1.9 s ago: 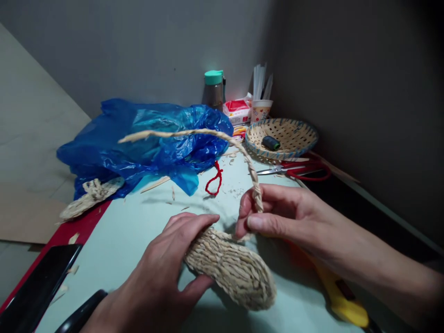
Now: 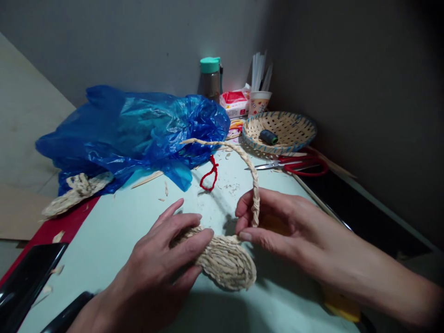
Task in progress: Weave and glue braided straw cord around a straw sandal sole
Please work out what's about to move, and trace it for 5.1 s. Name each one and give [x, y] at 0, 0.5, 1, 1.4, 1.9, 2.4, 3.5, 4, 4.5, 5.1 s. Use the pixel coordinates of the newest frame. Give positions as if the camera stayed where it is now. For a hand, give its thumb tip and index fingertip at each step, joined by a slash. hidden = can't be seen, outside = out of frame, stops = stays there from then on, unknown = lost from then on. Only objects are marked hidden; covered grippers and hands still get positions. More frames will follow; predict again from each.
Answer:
woven straw sole with braided tail: [218, 257] [218, 256] [211, 245] [209, 241] [209, 240] [210, 247] [209, 249] [210, 252] [213, 252] [210, 247]
left hand: [193, 245]/[214, 237] [192, 245]/[216, 235] [191, 242]/[211, 226] [190, 244]/[209, 221] [193, 246]/[204, 210] [192, 250]/[205, 227] [194, 253]/[208, 230] [191, 254]/[205, 232] [193, 254]/[206, 232] [195, 252]/[202, 225]
right hand: [244, 227]/[243, 225] [242, 217]/[239, 204] [218, 260]/[217, 237] [221, 247]/[215, 225] [222, 248]/[217, 224] [223, 262]/[217, 235] [230, 265]/[215, 210] [250, 234]/[238, 245] [262, 231]/[250, 250] [259, 237]/[243, 243]

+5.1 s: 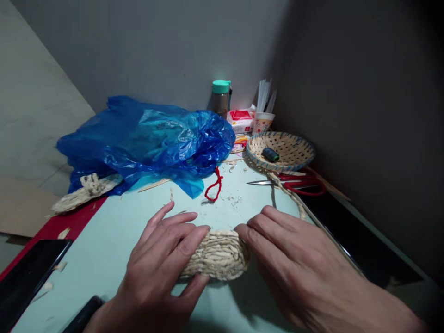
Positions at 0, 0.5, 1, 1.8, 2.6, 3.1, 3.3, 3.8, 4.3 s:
woven straw sole with braided tail: [214, 255] [181, 224] [171, 244] [204, 302] [194, 262] [194, 253] [192, 252] [192, 253] [165, 255]
left hand: [198, 260]/[208, 233] [174, 235]/[168, 208] unknown
right hand: [259, 250]/[244, 255] [218, 232]/[207, 193] [208, 189]/[188, 180] [222, 242]/[201, 199] [237, 222]/[219, 224] [219, 241]/[207, 239] [217, 252]/[208, 260] [224, 263]/[211, 266] [195, 254]/[183, 261]

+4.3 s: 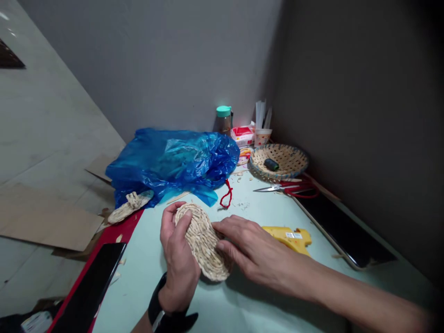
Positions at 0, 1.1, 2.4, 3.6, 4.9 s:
woven straw sole with braided tail: [203, 242] [230, 248] [210, 210] [225, 226] [220, 224]
left hand: [191, 209]/[183, 205] [220, 262]/[222, 216] [210, 222]/[198, 206] [217, 222]/[220, 227] [210, 217]/[214, 213]
right hand: [221, 241]/[214, 246] [223, 232]/[222, 231] [218, 212]/[215, 224] [231, 215]/[231, 228] [230, 209]/[228, 223]

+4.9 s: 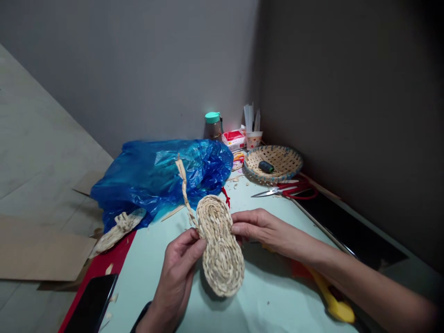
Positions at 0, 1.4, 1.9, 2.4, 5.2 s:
woven straw sole with braided tail: [219, 245] hidden [169, 222] [189, 229] hidden

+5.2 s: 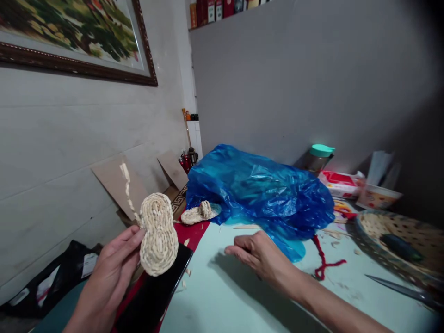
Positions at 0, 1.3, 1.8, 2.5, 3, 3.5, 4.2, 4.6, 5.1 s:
woven straw sole with braided tail: hidden hidden [177, 245] [163, 239] [184, 265] outside outside outside outside
straw sandal with strap: [201, 213] [205, 244] [207, 242] [194, 207] [201, 210] stops
right hand: [223, 243]/[247, 261] [217, 239]/[209, 232] [217, 238]/[212, 230] [194, 205]/[197, 201] [198, 254]/[197, 251] outside outside outside outside

